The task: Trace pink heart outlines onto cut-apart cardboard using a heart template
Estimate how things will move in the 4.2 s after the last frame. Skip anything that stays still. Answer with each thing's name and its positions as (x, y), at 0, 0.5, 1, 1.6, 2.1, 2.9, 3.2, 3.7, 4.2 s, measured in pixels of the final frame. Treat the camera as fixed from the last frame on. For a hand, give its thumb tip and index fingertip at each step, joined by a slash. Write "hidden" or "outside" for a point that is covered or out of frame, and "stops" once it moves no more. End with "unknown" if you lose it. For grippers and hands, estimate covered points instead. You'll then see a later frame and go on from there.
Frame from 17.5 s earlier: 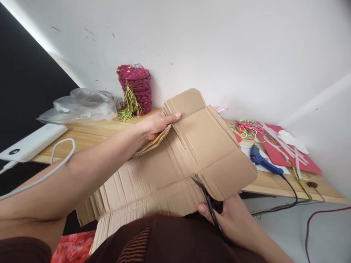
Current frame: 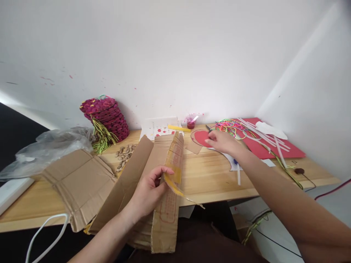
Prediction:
black-handled scissors: (211, 131) (213, 135) (209, 149) (193, 207) (191, 211) (196, 219) stops
large cardboard sheet with taped flaps: (154, 188) (147, 191) (136, 190) (147, 194) (153, 185) (157, 181) (158, 180) (163, 178) (163, 178)
strip of yellow packing tape: (177, 190) (168, 157) (155, 146) (153, 193) (149, 222) (152, 230) (158, 233) (156, 239) (160, 239)
left hand: (174, 181)/(173, 176) (165, 169)/(163, 174) (148, 166)/(145, 167) (153, 182)/(150, 180) (148, 189)/(148, 190) (151, 197)/(153, 200) (152, 202)/(156, 204) (155, 201)/(157, 206) (159, 201)/(162, 206)
right hand: (206, 142)/(207, 140) (212, 127)/(214, 129) unknown

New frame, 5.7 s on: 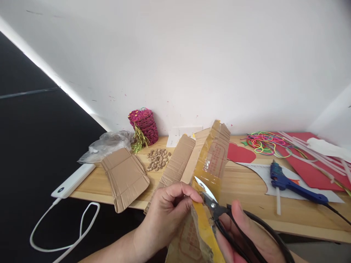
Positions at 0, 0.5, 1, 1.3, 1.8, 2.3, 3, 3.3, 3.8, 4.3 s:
black-handled scissors: (229, 219) (225, 221) (226, 220) (227, 211) (230, 197) (218, 181) (209, 176) (225, 165) (236, 149) (241, 153)
large cardboard sheet with taped flaps: (192, 183) (190, 183) (190, 184) (187, 184) (172, 189) (175, 190) stops
strip of yellow packing tape: (206, 230) (209, 232) (204, 235) (202, 235) (192, 185) (180, 164) (196, 172) (182, 164) (169, 163) (183, 191)
left hand: (199, 197)/(200, 204) (199, 198)/(199, 205) (202, 203)/(205, 214) (200, 202)/(203, 211) (193, 183)/(192, 184) (185, 179)/(188, 176) (199, 189)/(204, 179) (186, 181)/(186, 181) (175, 180)/(175, 175) (187, 197)/(190, 193)
right hand: (232, 198)/(230, 262) (231, 215)/outside (231, 205)/outside unknown

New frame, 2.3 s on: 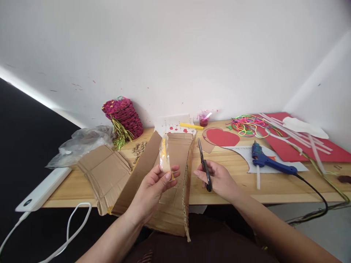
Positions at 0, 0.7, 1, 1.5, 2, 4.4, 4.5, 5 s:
black-handled scissors: (205, 167) (196, 163) (211, 151) (222, 134) (227, 137) stops
large cardboard sheet with taped flaps: (162, 186) (162, 186) (162, 186) (162, 186) (162, 186) hidden (182, 173) (185, 165)
strip of yellow packing tape: (165, 156) (182, 162) (167, 155) (152, 156) (169, 183) hidden hidden hidden
left hand: (171, 171)/(174, 167) (186, 179)/(191, 168) (172, 173)/(173, 172) (160, 174)/(161, 168) (172, 190)/(176, 184) outside outside (168, 191)/(166, 166)
right hand: (193, 171)/(201, 172) (187, 164)/(190, 168) (205, 151)/(209, 155) (221, 136)/(225, 136) (170, 178)/(160, 178) unknown

